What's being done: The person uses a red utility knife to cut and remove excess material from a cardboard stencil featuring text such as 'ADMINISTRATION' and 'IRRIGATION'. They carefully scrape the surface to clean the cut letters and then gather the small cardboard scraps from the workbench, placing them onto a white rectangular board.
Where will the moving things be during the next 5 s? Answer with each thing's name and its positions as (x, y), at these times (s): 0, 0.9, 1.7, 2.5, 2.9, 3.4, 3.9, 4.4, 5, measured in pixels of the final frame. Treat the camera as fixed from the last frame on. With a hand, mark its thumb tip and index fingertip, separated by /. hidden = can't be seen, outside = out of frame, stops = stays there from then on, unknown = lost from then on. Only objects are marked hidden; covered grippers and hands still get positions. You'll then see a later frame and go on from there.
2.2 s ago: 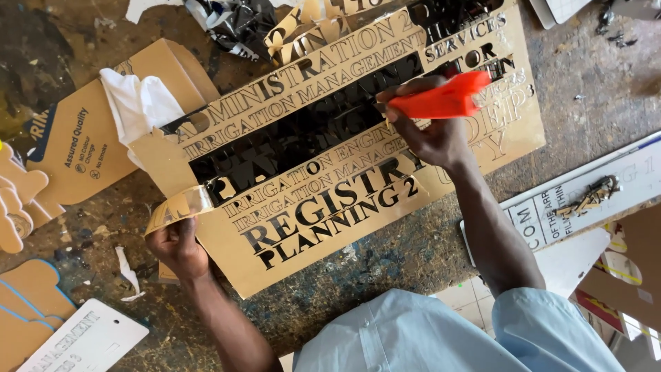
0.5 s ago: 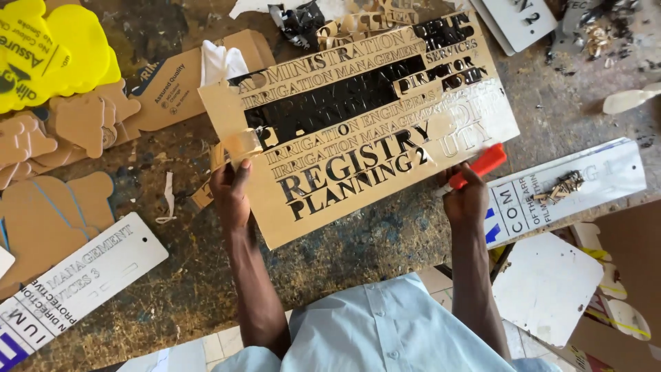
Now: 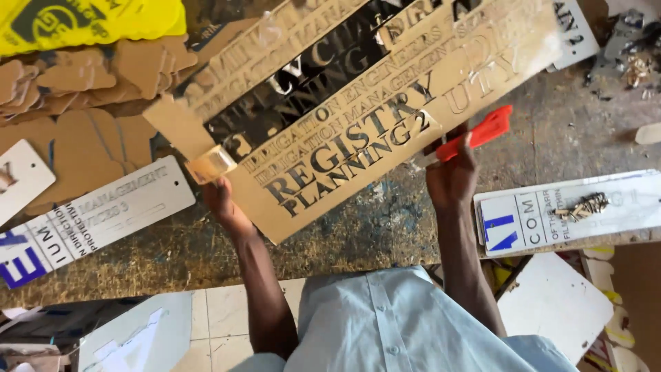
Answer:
lettered stencil sheet, tan front and black back: (356, 88) (316, 115) (387, 81) (371, 91) (386, 95) (443, 96) (458, 90) (432, 91) (348, 93)
red utility knife: (473, 134) (403, 119) (461, 110) (454, 120) (473, 124) (555, 129) (576, 132) (546, 127) (453, 67)
strip of tan backing paper: (211, 164) (228, 235) (265, 171) (213, 199) (154, 245) (229, 182) (262, 175) hidden hidden
left hand: (224, 165)/(209, 158) (241, 247)/(216, 234) (271, 178)/(255, 166) (189, 197)/(195, 198) (137, 244)/(134, 246) (237, 170)/(252, 159) (266, 173)/(251, 156) (261, 74)/(256, 81) (285, 211)/(303, 191)
right hand: (468, 125)/(460, 118) (379, 131)/(384, 114) (431, 120)/(446, 108) (427, 128)/(442, 112) (442, 134)/(461, 121) (517, 147)/(546, 96) (537, 146)/(573, 99) (511, 140)/(527, 106) (419, 84)/(436, 65)

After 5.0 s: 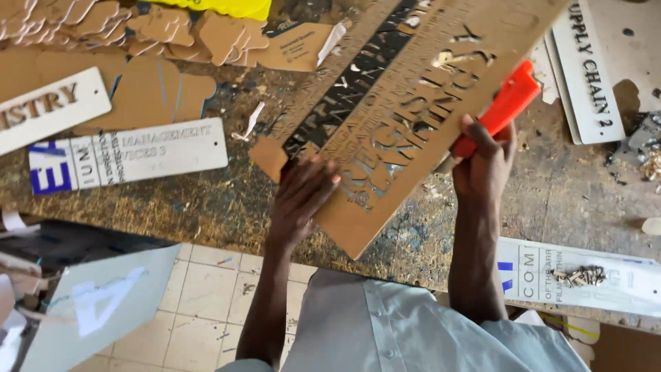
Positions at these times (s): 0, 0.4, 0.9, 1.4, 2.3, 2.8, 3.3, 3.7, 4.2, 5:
lettered stencil sheet, tan front and black back: (403, 103) (287, 90) (200, 109) (199, 107) (261, 103) (296, 120) (296, 129) (297, 119) stops
red utility knife: (501, 106) (414, 98) (314, 158) (306, 126) (376, 152) (370, 169) (364, 174) (372, 169) (393, 186) (393, 186)
left hand: (314, 193)/(339, 177) (247, 187)/(232, 182) (174, 201)/(175, 184) (157, 204)/(145, 209) (204, 198)/(194, 195) (235, 209)/(229, 210) (248, 206)/(211, 219) (342, 179)/(340, 164) (359, 155)/(367, 147) (347, 147)/(353, 141)
right hand: (467, 112)/(485, 101) (392, 113)/(391, 85) (306, 173)/(300, 157) (307, 147)/(301, 125) (376, 169)/(373, 147) (361, 180)/(357, 165) (357, 190)/(352, 177) (368, 186)/(371, 163) (373, 152)/(378, 136) (368, 128)/(370, 108)

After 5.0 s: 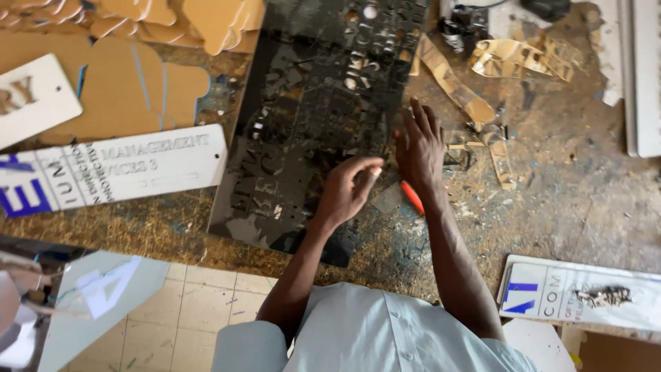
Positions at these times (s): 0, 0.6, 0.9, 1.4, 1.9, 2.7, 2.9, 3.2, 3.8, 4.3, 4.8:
handful of black and tan cut-out letters: (460, 153) (460, 153) (460, 153) (460, 153) (460, 153) (472, 156) (466, 149) (490, 171) (472, 178) (483, 182) (498, 189)
left hand: (379, 170)/(385, 160) (383, 179)/(392, 168) (386, 191)/(396, 180) (407, 222)/(415, 213) (401, 232)/(406, 217) (451, 161)/(460, 140) (450, 163)/(462, 136) (447, 161)/(451, 144) (457, 161)/(460, 155) (480, 150)/(490, 141) (498, 180)/(510, 158)
right hand: (399, 132)/(403, 110) (397, 129)/(397, 126) (415, 158)/(411, 152) (413, 228)/(410, 223) (490, 204)/(497, 189) (474, 178)/(481, 158) (466, 167)/(480, 143) (493, 181)/(497, 161) (485, 186)/(479, 168) (497, 180)/(486, 168) (515, 180)/(498, 168)

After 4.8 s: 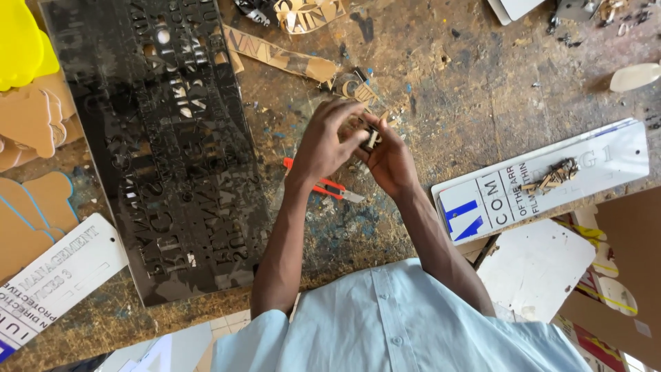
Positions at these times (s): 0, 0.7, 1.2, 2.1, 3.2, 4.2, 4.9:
strip of tan backing paper: (283, 55) (283, 55) (283, 55) (265, 50) (252, 60) (219, 87) (213, 65)
handful of black and tan cut-out letters: (369, 137) (383, 132) (388, 126) (397, 141) (391, 137) (309, 132) (380, 143)
left hand: (363, 129)/(362, 103) (378, 119)/(367, 84) (392, 129)/(385, 87) (349, 82)/(340, 45) (264, 83)/(257, 70) (189, 131)/(174, 124) (326, 90)/(335, 78)
right hand: (382, 120)/(364, 116) (400, 112)/(378, 110) (415, 111)/(385, 111) (413, 118)/(392, 119) (403, 117)/(384, 118) (298, 116)/(296, 106) (377, 122)/(375, 119)

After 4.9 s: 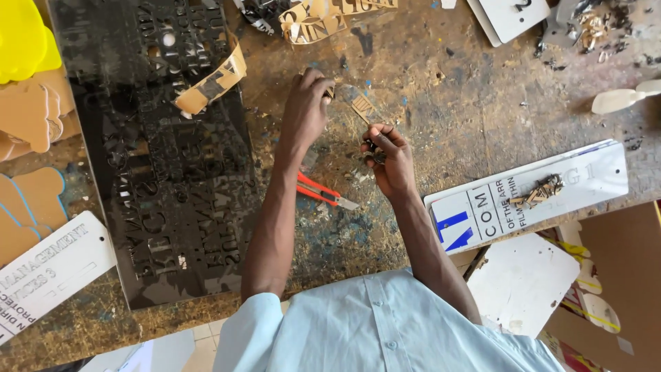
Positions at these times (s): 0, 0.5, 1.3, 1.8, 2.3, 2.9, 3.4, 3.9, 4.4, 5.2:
handful of black and tan cut-out letters: (376, 151) (370, 163) (406, 177) (482, 189) (527, 184) (567, 176) (568, 162) (570, 159) (575, 160) (575, 168)
pile of tan cut-out letters: (537, 192) (537, 192) (537, 192) (537, 192) (537, 192) (537, 192) (537, 192) (537, 192) (536, 155) (548, 124)
white rectangular board with blue print: (527, 195) (527, 195) (527, 195) (527, 195) (527, 195) (527, 195) (528, 194) (525, 184) (508, 178) (519, 173)
left hand: (325, 99)/(334, 87) (328, 97)/(330, 88) (426, 188)/(438, 160) (476, 181)/(498, 185) (515, 179)/(524, 171) (529, 191)/(529, 177) (588, 196)/(553, 169) (577, 188)/(548, 161) (566, 173)/(553, 139) (560, 135)/(545, 117)
right hand: (374, 131)/(371, 128) (371, 146)/(365, 143) (424, 160)/(409, 161) (512, 175)/(497, 171) (568, 179)/(548, 165) (602, 162)/(577, 156) (601, 153)/(583, 148) (603, 144)/(583, 140) (614, 154)/(594, 146) (607, 156)/(587, 153)

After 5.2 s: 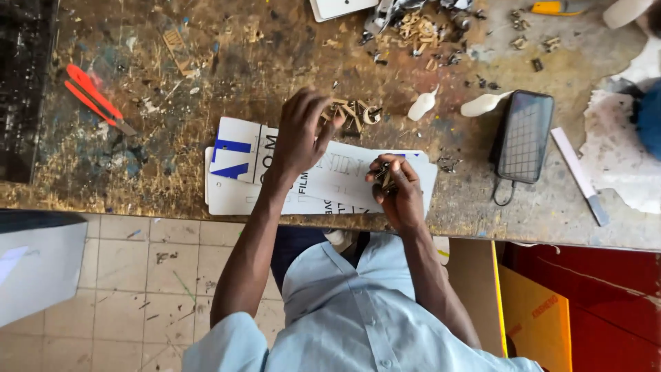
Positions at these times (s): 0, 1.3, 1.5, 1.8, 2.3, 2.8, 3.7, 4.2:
handful of black and tan cut-out letters: (385, 177) (454, 175) (451, 177) (454, 174) (461, 176) stops
white rectangular board with blue print: (320, 160) (317, 175) (318, 178) (319, 179) (320, 177) (319, 178) (326, 180) (333, 178)
left hand: (342, 119)/(333, 97) (337, 219)/(329, 159) (342, 220)/(333, 161) (381, 221)/(372, 171) (314, 176)/(289, 139) (323, 179)/(300, 142) (337, 212)/(335, 159) (316, 213)/(337, 159)
right hand: (397, 162)/(384, 155) (449, 168)/(464, 154) (447, 171)/(463, 158) (451, 175)/(457, 168) (401, 190)/(408, 167) (381, 191)/(395, 161) (399, 187)/(409, 165) (397, 183)/(409, 160)

